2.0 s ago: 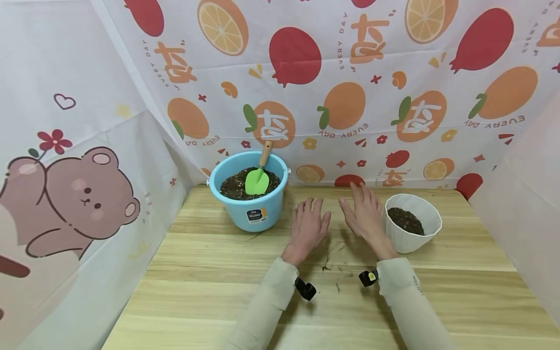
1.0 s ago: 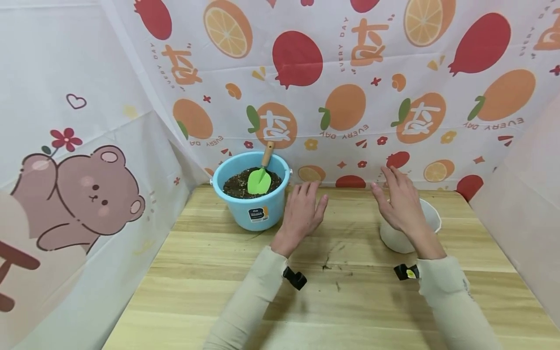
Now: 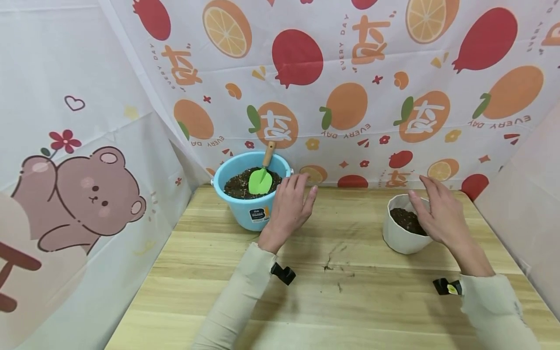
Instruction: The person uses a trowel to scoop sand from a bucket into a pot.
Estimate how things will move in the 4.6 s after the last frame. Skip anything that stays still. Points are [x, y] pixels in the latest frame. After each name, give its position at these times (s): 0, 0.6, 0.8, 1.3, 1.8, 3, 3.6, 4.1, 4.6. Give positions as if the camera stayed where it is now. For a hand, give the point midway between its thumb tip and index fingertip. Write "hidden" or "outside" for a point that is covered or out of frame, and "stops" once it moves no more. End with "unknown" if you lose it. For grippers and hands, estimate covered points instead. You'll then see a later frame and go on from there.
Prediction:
left hand: [299, 181] [281, 170] [275, 170] [260, 164] [256, 158] [255, 147] stops
right hand: [405, 185] [415, 192] [416, 195] [416, 204] [412, 212] [410, 219] [415, 217] [415, 222] [414, 222]

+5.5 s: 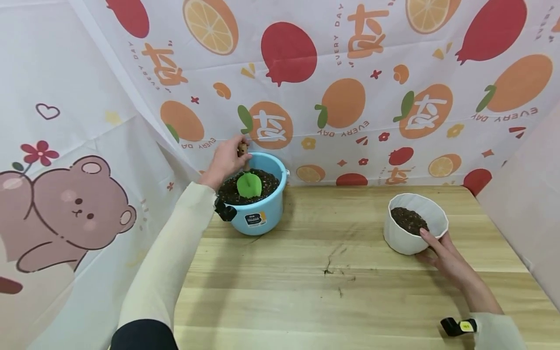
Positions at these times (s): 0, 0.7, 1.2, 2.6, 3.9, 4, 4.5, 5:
green trowel with wooden handle: [247, 173] [235, 174] [226, 171] [230, 179] [231, 181] [232, 181] stops
left hand: [234, 150] [211, 152] [202, 151] [210, 177] [213, 180] [214, 180] [216, 181] [218, 181]

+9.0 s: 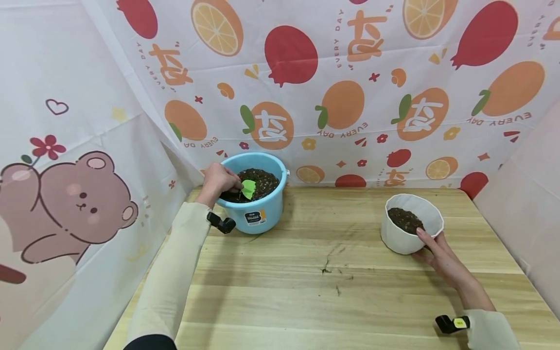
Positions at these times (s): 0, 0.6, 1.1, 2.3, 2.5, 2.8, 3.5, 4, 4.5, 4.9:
green trowel with wooden handle: [242, 185] [243, 185] [243, 184] [242, 179] [241, 178] [239, 177] [237, 175] [235, 174] [236, 171] [241, 168]
left hand: [226, 184] [226, 183] [225, 182] [221, 176] [219, 174] [217, 173] [215, 173] [213, 171] [214, 168] [218, 165]

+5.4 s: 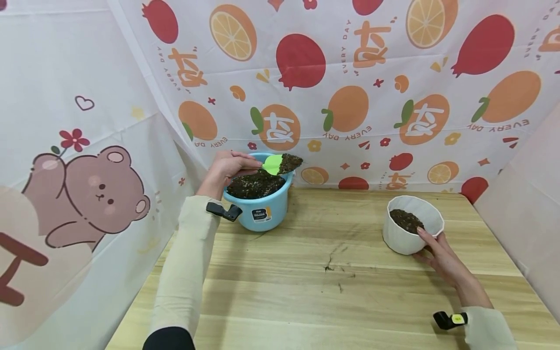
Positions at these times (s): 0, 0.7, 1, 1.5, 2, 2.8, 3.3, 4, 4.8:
green trowel with wooden handle: [265, 164] [290, 166] [299, 169] [317, 173] [338, 177] [355, 183] [366, 185] [378, 190] [385, 194]
left hand: [244, 160] [269, 162] [279, 163] [296, 167] [316, 171] [337, 177] [347, 181] [359, 185] [366, 189]

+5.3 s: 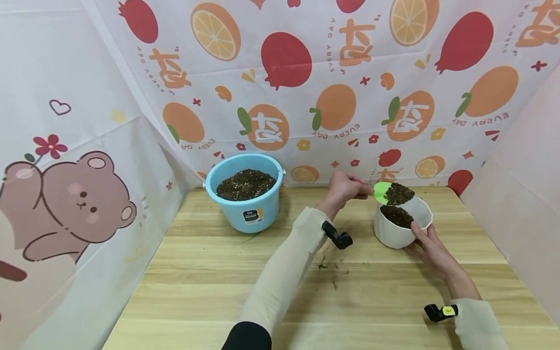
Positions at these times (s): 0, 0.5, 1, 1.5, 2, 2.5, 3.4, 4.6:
green trowel with wooden handle: [376, 192] [379, 194] [381, 198] [384, 201] [387, 206] [390, 209] [393, 210] [395, 208]
left hand: [358, 188] [360, 191] [363, 195] [367, 200] [371, 204] [375, 208] stops

